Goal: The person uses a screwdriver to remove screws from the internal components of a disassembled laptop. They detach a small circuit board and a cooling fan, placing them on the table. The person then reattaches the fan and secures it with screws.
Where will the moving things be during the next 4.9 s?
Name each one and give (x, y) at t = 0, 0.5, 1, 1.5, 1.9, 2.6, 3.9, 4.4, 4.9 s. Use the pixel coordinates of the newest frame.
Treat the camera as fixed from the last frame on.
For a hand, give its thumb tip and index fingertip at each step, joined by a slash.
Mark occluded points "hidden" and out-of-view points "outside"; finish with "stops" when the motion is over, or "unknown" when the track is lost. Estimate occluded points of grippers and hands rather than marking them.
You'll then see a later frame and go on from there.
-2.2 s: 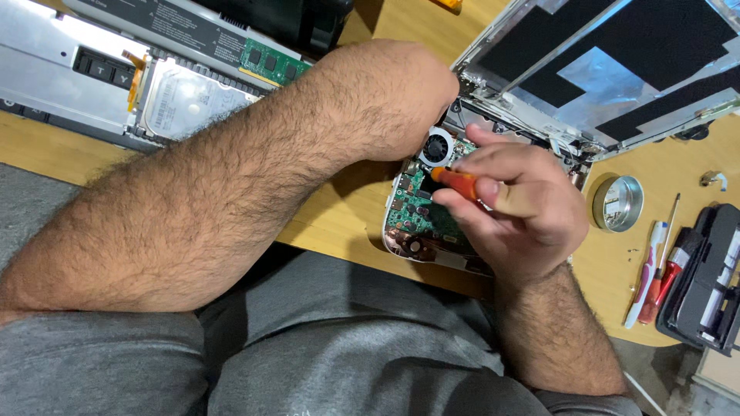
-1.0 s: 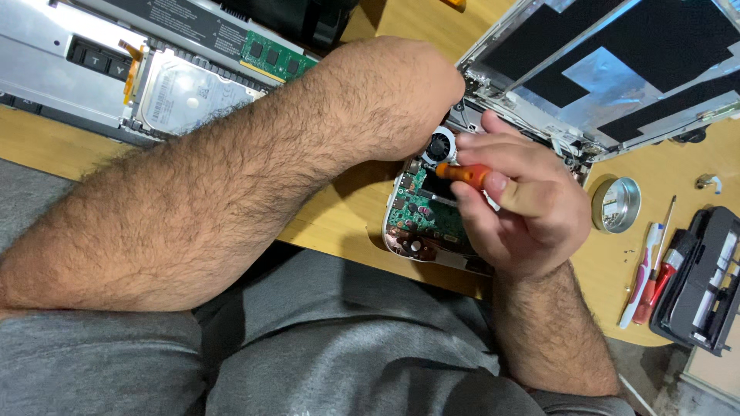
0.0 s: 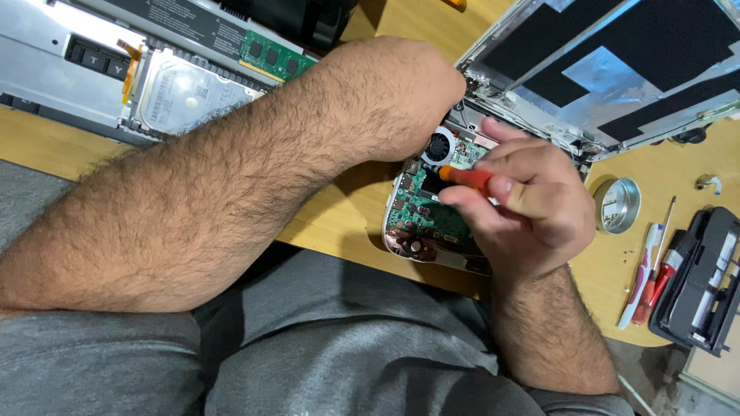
left hand: (412, 112)/(423, 112) (408, 117)/(425, 112) (414, 114)/(426, 111) (408, 144)/(426, 111) (414, 115)/(421, 114) (412, 115)/(424, 111) (408, 126)/(419, 117) stops
right hand: (447, 200)/(502, 195) (460, 194)/(510, 193) (442, 188)/(488, 192) (474, 170)/(508, 174) (458, 189)/(482, 179) (463, 183)/(500, 185) (475, 179)/(494, 171) (461, 183)/(483, 180) (468, 177)/(499, 169)

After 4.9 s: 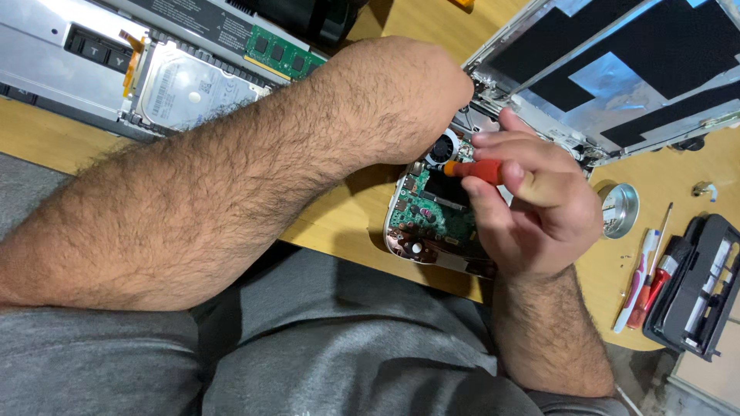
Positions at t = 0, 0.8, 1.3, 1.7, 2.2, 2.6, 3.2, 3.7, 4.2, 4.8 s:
orange-handled screwdriver: (474, 170) (472, 168) (468, 171) (473, 170) (473, 168) (476, 165) hidden hidden hidden (491, 164)
left hand: (411, 121)/(426, 115) (409, 116)/(419, 118) (413, 126)/(425, 116) (414, 116)/(427, 113) (412, 122)/(425, 114) (414, 119)/(428, 114) (412, 132)/(421, 122) (408, 120)/(420, 117) (402, 119)/(420, 118) (395, 121)/(419, 118)
right hand: (473, 179)/(505, 172) (487, 178)/(502, 173) (467, 180)/(495, 182) (485, 181)/(498, 175) (486, 181)/(501, 171) (468, 170)/(512, 172) (561, 164)/(567, 159) (471, 167)/(466, 155) (468, 164)/(464, 161) (466, 159)/(467, 158)

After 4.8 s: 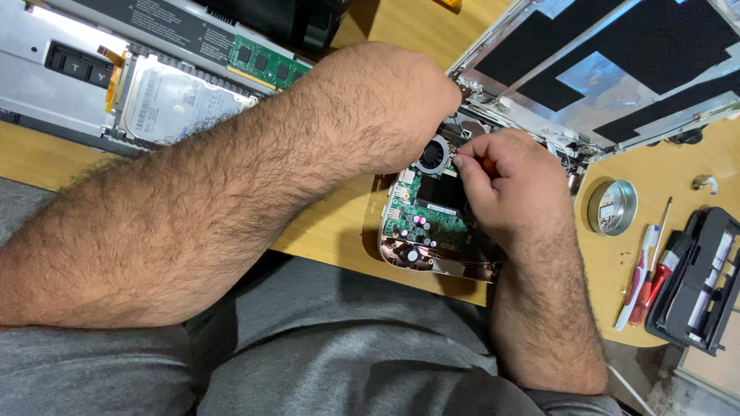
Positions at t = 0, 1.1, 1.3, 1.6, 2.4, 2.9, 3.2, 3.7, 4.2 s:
orange-handled screwdriver: (489, 166) (494, 162) (494, 158) (506, 156) (488, 182) (472, 175) stops
left hand: (391, 127)/(415, 123) (390, 128)/(414, 125) (396, 124)/(417, 122) (398, 121)/(416, 119) (399, 133)/(402, 138) (396, 132)/(408, 131) (388, 139)/(394, 139) (396, 135)/(403, 135) (392, 135)/(397, 136)
right hand: (464, 163)/(465, 161) (469, 159)/(467, 161) (466, 157)/(471, 157) (467, 153)/(478, 158) (497, 193)/(518, 165) (471, 186)/(497, 162) (467, 187)/(481, 154) (477, 185)/(503, 161) (472, 182)/(504, 169)

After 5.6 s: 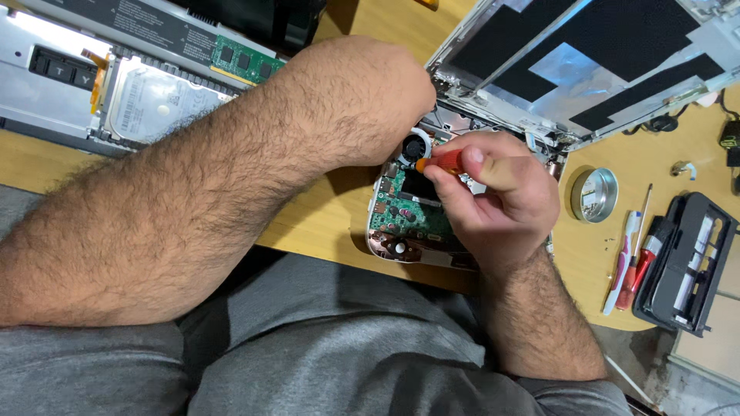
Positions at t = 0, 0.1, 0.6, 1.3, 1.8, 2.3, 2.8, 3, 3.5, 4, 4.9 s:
orange-handled screwdriver: (443, 163) (445, 163) (444, 160) (443, 159) (729, 279) (592, 282) (572, 265) (567, 263) (577, 270) stops
bundle of thin black laptop cables: hidden hidden hidden hidden (519, 208) (519, 208) (519, 208) (519, 208) (519, 208) (531, 203) (534, 194)
left hand: (376, 124)/(381, 129) (383, 122)/(386, 123) (383, 127)/(383, 128) (392, 131)/(388, 124) (414, 138)/(395, 122) (415, 115)/(404, 109) (421, 141)/(418, 111) (430, 164)/(432, 133) (507, 256)/(512, 231) (506, 209)/(505, 223) (499, 213)/(505, 217)
right hand: (429, 166)/(463, 160) (433, 166)/(470, 166) (436, 172)/(469, 161) (437, 165)/(470, 156) outside (598, 289)/(612, 319) (576, 274)/(585, 292) (567, 281)/(582, 292) (576, 282)/(590, 295) (571, 283)/(581, 291) (574, 283)/(584, 291)

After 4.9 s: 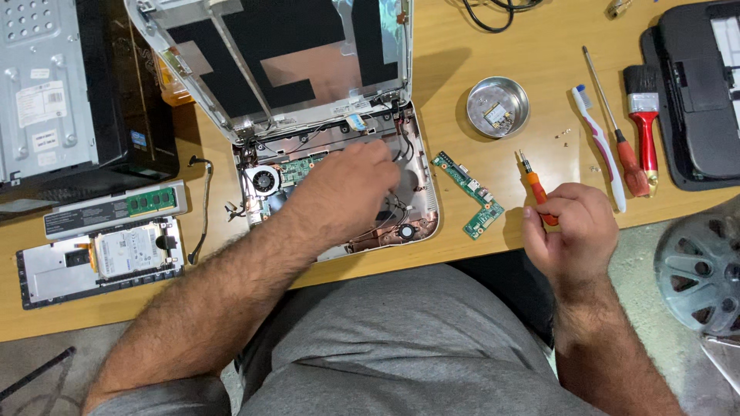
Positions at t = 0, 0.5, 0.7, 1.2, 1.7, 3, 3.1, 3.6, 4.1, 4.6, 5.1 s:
small L-shaped green circuit board: (473, 191) (473, 191) (473, 191) (473, 191) (473, 191) (473, 191) (473, 191) (468, 183) (474, 180) (458, 168) (407, 157)
bundle of thin black laptop cables: (404, 156) (381, 171) (372, 175) (368, 177) (364, 175) (382, 155) (384, 154) (392, 154) (396, 151) stops
left hand: (366, 194)/(387, 191) (336, 206)/(341, 207) (321, 223)/(320, 225) (291, 225)/(289, 219) (280, 224)/(283, 215) (366, 195)/(355, 179) (368, 198)/(354, 178) (367, 197)/(360, 176) (363, 177)/(370, 180) (370, 177)/(372, 179) (372, 193)/(371, 180)
right hand: (531, 205)/(541, 208) (530, 208)/(541, 209) (529, 207)/(542, 209) (516, 222)/(527, 223) (350, 290)/(331, 235) (369, 290)/(350, 259) (423, 253)/(402, 236) (488, 228)/(469, 210) (486, 230)/(467, 216) (461, 228)/(441, 211) (400, 207)/(397, 193)

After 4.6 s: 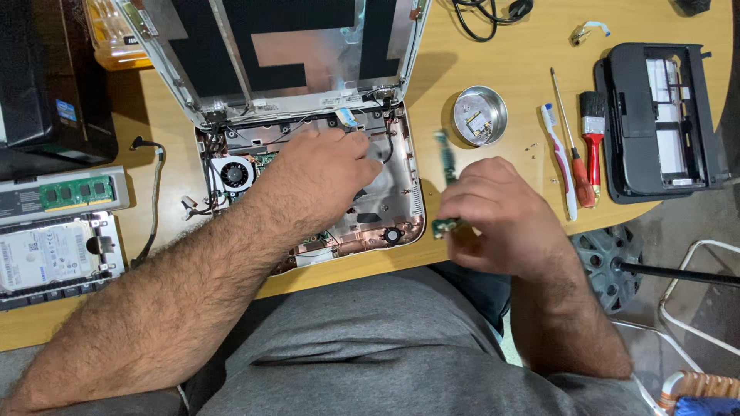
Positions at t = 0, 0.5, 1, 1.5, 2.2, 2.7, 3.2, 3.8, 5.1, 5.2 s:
small L-shaped green circuit board: (449, 173) (398, 157) (396, 157) (402, 163) stops
bundle of thin black laptop cables: (387, 150) (388, 150) (387, 160) (389, 149) (381, 135) (390, 149) (382, 162) (382, 161) hidden hidden
left hand: (361, 176)/(361, 178) (361, 193)/(359, 179) (370, 216)/(365, 192) (377, 216)/(372, 194) (380, 219)/(386, 187) (377, 216)/(378, 190) (378, 221)/(382, 191) (371, 222)/(388, 187) (382, 215)/(392, 176) (379, 206)/(392, 177)
right hand: (450, 233)/(435, 216) (389, 210)/(389, 195) (393, 200)/(394, 200) (424, 194)/(427, 189) (422, 187)/(426, 190) (423, 187)/(425, 188) (439, 180)/(440, 179) (437, 195)/(438, 189) stops

